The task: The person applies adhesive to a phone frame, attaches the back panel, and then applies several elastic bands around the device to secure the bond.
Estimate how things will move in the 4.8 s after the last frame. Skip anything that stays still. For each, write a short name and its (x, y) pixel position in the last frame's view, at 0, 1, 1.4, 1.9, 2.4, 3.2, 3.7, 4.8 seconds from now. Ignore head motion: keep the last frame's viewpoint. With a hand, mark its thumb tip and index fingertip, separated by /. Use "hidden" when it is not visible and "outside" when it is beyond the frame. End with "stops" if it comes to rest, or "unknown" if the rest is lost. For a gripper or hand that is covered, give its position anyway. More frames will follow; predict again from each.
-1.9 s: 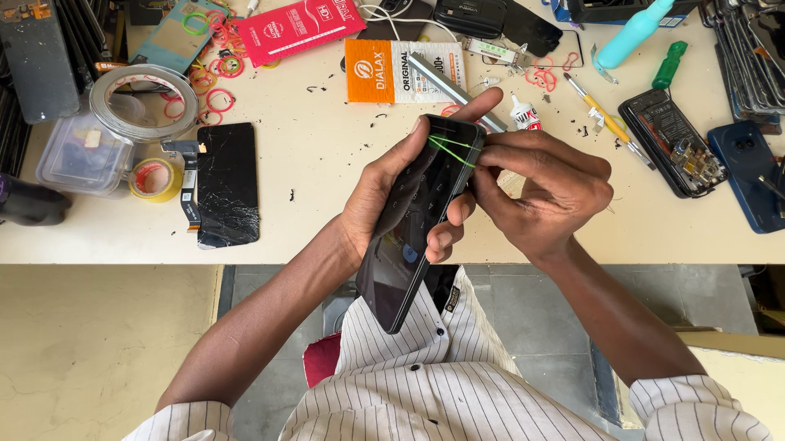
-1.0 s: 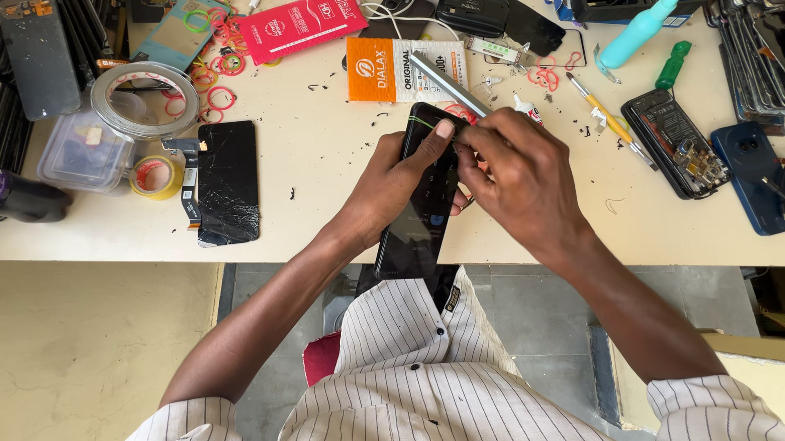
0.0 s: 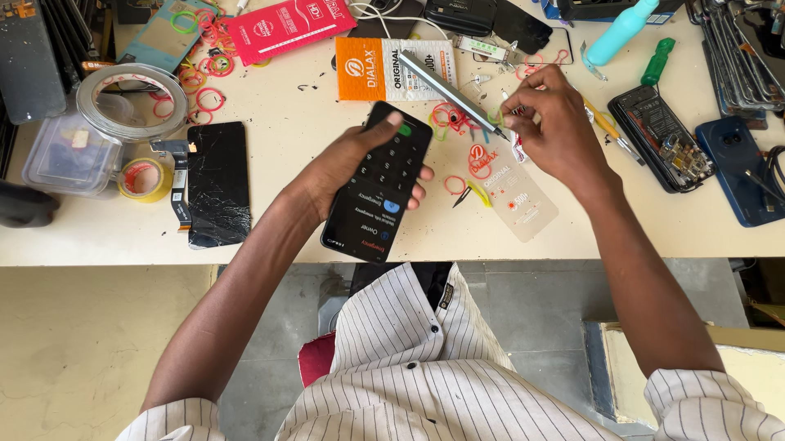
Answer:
black smartphone: (378, 183) (385, 187) (395, 190) (407, 196) (404, 213) (409, 254) (363, 177) (389, 187)
green rubber band: (500, 118) (501, 77) stops
green rubber band: (439, 132) (446, 131) (449, 129) (499, 102) (463, 170) (482, 227) (397, 113) (429, 130)
left hand: (399, 112)/(416, 143) (398, 124)/(424, 143) (404, 124)/(438, 135) (427, 135)/(450, 145) (466, 178)/(463, 107) (475, 209)/(474, 250) (383, 99)/(413, 132) (427, 130)/(444, 143)
right hand: (512, 116)/(504, 111) (451, 140)/(447, 122) (457, 135)/(448, 134) (547, 115)/(533, 81) (452, 185)/(460, 168) (462, 175)/(462, 191) (501, 171)/(486, 198) (465, 169)/(459, 172)

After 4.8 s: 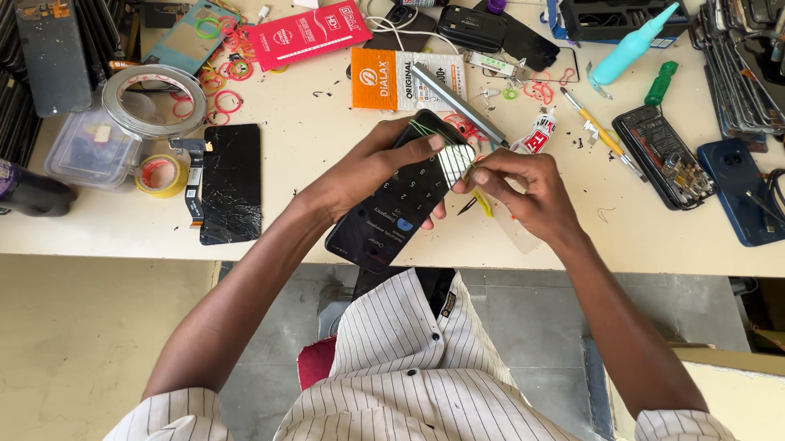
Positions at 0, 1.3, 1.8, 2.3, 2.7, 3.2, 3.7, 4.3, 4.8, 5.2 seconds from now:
black smartphone: (399, 192) (422, 203) (417, 208) (398, 159) (418, 197) (417, 172) (409, 165) (406, 188) (405, 163) (427, 185)
green rubber band: (439, 138) (460, 146) (456, 151) (363, 99) (366, 256) (403, 236) (402, 230) (389, 250) (384, 228) (390, 242)
pink rubber band: hidden hidden hidden hidden hidden hidden hidden (453, 145) (494, 149) (520, 118)
left hand: (438, 139)/(453, 152) (426, 119)/(480, 138) (424, 126)/(475, 145) (323, 117)/(367, 75) (443, 151)/(483, 181) (438, 115)/(455, 127) (420, 110)/(442, 132) (424, 134)/(449, 155) (422, 100)/(445, 133) (468, 146)/(477, 150)
right hand: (472, 178)/(466, 181) (488, 170)/(499, 156) (486, 171)/(495, 159) (446, 197)/(435, 162) (464, 112)/(447, 95) (517, 98)/(522, 88) (502, 99)/(502, 91) (459, 147)/(456, 142) (600, 161)/(599, 151) (523, 123)/(517, 101)

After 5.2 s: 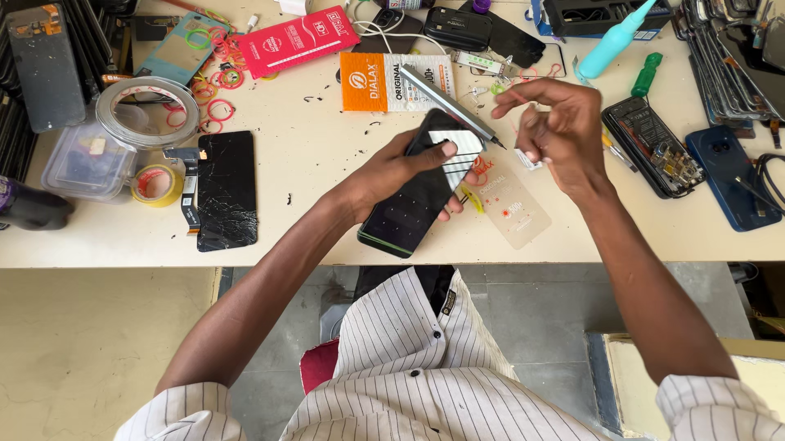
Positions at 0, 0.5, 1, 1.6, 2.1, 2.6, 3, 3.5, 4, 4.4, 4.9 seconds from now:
black smartphone: (420, 185) (410, 200) (389, 182) (380, 194) (411, 179) (410, 187) (405, 185) (424, 189) (423, 193) (395, 162) (391, 159)
green rubber band: (385, 243) (366, 247) (351, 251) (331, 240) (372, 247) (340, 194) (344, 205) (392, 257) (388, 259) (392, 222) (394, 218)
pink rubber band: (509, 116) (458, 155) (429, 123) (432, 150) (451, 142) (468, 170) (462, 150) (455, 129) (457, 131) (401, 100) (388, 98)
left hand: (458, 145)/(468, 149) (461, 170)/(457, 118) (394, 91)/(450, 136) (429, 152)/(425, 172) (431, 123)/(456, 143) (469, 198)/(442, 153) (434, 168)/(444, 121) (422, 111)/(478, 117) (423, 106)/(474, 126) (367, 88)/(425, 111) (390, 120)/(411, 123)
right hand: (513, 120)/(506, 100) (456, 178)/(455, 156) (529, 185)/(512, 194) (473, 185)/(466, 193) (577, 118)/(521, 170) (473, 195)/(465, 149) (480, 162)/(470, 149) (492, 149)/(495, 131) (490, 149)/(496, 138) (497, 123)/(490, 107) (462, 139)/(463, 127)

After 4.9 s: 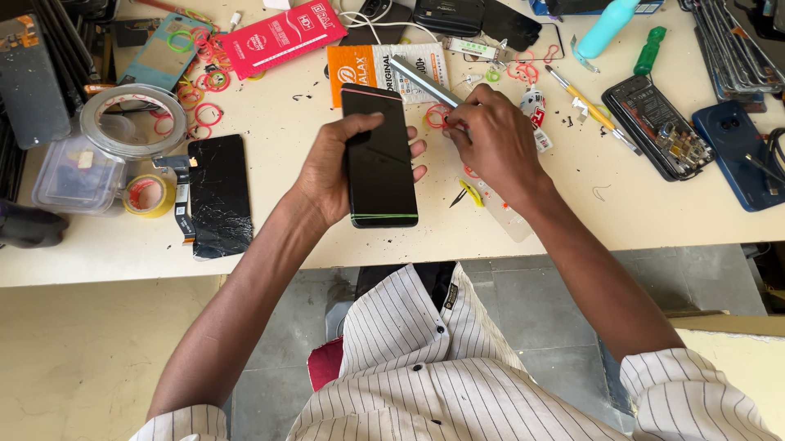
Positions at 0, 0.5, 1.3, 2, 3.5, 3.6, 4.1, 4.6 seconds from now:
black smartphone: (379, 156) (388, 159) (387, 160) (400, 189) (385, 172) (387, 174) (444, 201) (403, 160)
green rubber band: (384, 217) (394, 222) (395, 228) (349, 242) (346, 238) (350, 243) (343, 217) (336, 194)
pink rubber band: (372, 93) (381, 94) (378, 91) (452, 143) (423, 109) (422, 110) (499, 177) (480, 142)
pink rubber band: (451, 123) (476, 106) (446, 116) (481, 109) (410, 132) (411, 132) (482, 138) (460, 126)
left hand: (375, 115)/(398, 118) (396, 117)/(423, 127) (394, 127)/(412, 119) (449, 175)/(454, 150) (410, 124)/(420, 151) (409, 112)/(425, 148) (469, 212)/(482, 160) (428, 161)/(413, 134)
right hand: (452, 131)/(453, 119) (481, 98)/(479, 100) (446, 121)/(451, 122) (551, 97)/(516, 104) (477, 195)/(472, 183) (525, 180)/(499, 192) (556, 62)/(489, 121) (433, 182)/(439, 164)

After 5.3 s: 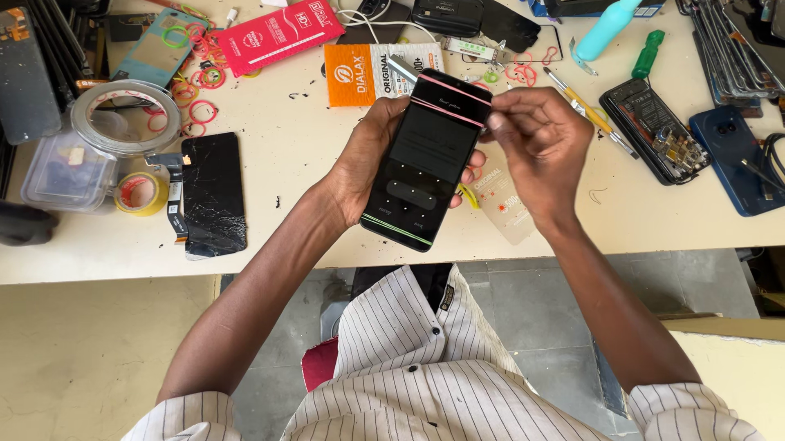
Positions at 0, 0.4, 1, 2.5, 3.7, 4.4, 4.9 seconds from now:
black smartphone: (426, 160) (417, 165) (415, 169) (368, 110) (412, 156) (359, 127) (396, 160)
green rubber band: (396, 229) (387, 235) (392, 242) (377, 43) (425, 95) (360, 64) (412, 95)
pink rubber band: (455, 89) (442, 89) (436, 94) (362, 174) (403, 215) (357, 194) (378, 231)
pink rubber band: (446, 113) (435, 111) (430, 120) (365, 153) (407, 195) (357, 173) (382, 210)
pink rubber band: hidden hidden hidden hidden hidden (390, 205) (451, 135)
clear Dialax plastic film: (503, 200) (503, 200) (503, 200) (503, 200) (499, 146) (505, 141) (505, 141)
left hand: (410, 89)/(478, 121) (395, 94)/(462, 117) (386, 100)/(457, 126) (370, 93)/(398, 81) (421, 123)/(449, 131) (349, 89)/(386, 103) (401, 127)/(432, 141)
right hand: (493, 114)/(498, 99) (483, 122)/(486, 106) (472, 140)/(473, 125) (478, 124)/(469, 112) (511, 129)/(507, 100) (400, 219)/(394, 210) (457, 132)/(452, 132)

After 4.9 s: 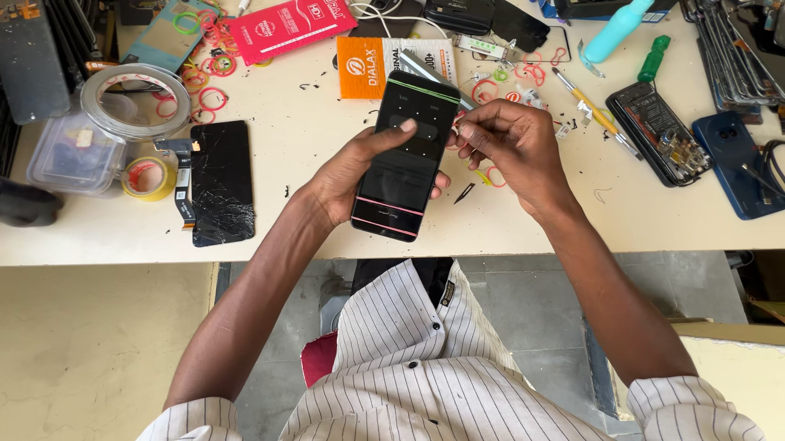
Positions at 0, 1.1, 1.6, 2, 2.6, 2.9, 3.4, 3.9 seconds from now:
black smartphone: (405, 156) (424, 191) (395, 140) (413, 140) (405, 150) (423, 153) (422, 162) (405, 139)
green rubber band: (423, 91) (493, 156) (434, 78) (440, 79) (450, 103) (457, 88) (446, 94) (408, 70)
pink rubber band: (384, 227) (353, 236) (358, 211) (374, 218) (385, 222) (390, 224) (396, 232) (402, 207)
pink rubber band: (389, 206) (376, 227) (370, 192) (382, 200) (394, 202) (400, 202) (404, 210) (402, 185)
pink rubber band: (459, 132) (452, 174) (415, 110) (424, 120) (433, 135) (441, 122) (435, 128) (407, 102)
left hand: (412, 122)/(440, 137) (459, 186)/(463, 206) (428, 137)/(431, 126) (425, 120)/(434, 135) (439, 141)/(430, 127) (402, 97)/(453, 118) (394, 99)/(454, 124) (372, 86)/(425, 105)
right hand: (465, 130)/(461, 129) (475, 139)/(474, 154) (468, 170)/(468, 174) (598, 54)/(533, 149) (520, 149)/(491, 130) (481, 138)/(483, 121) (470, 144)/(473, 139) (514, 97)/(515, 80)

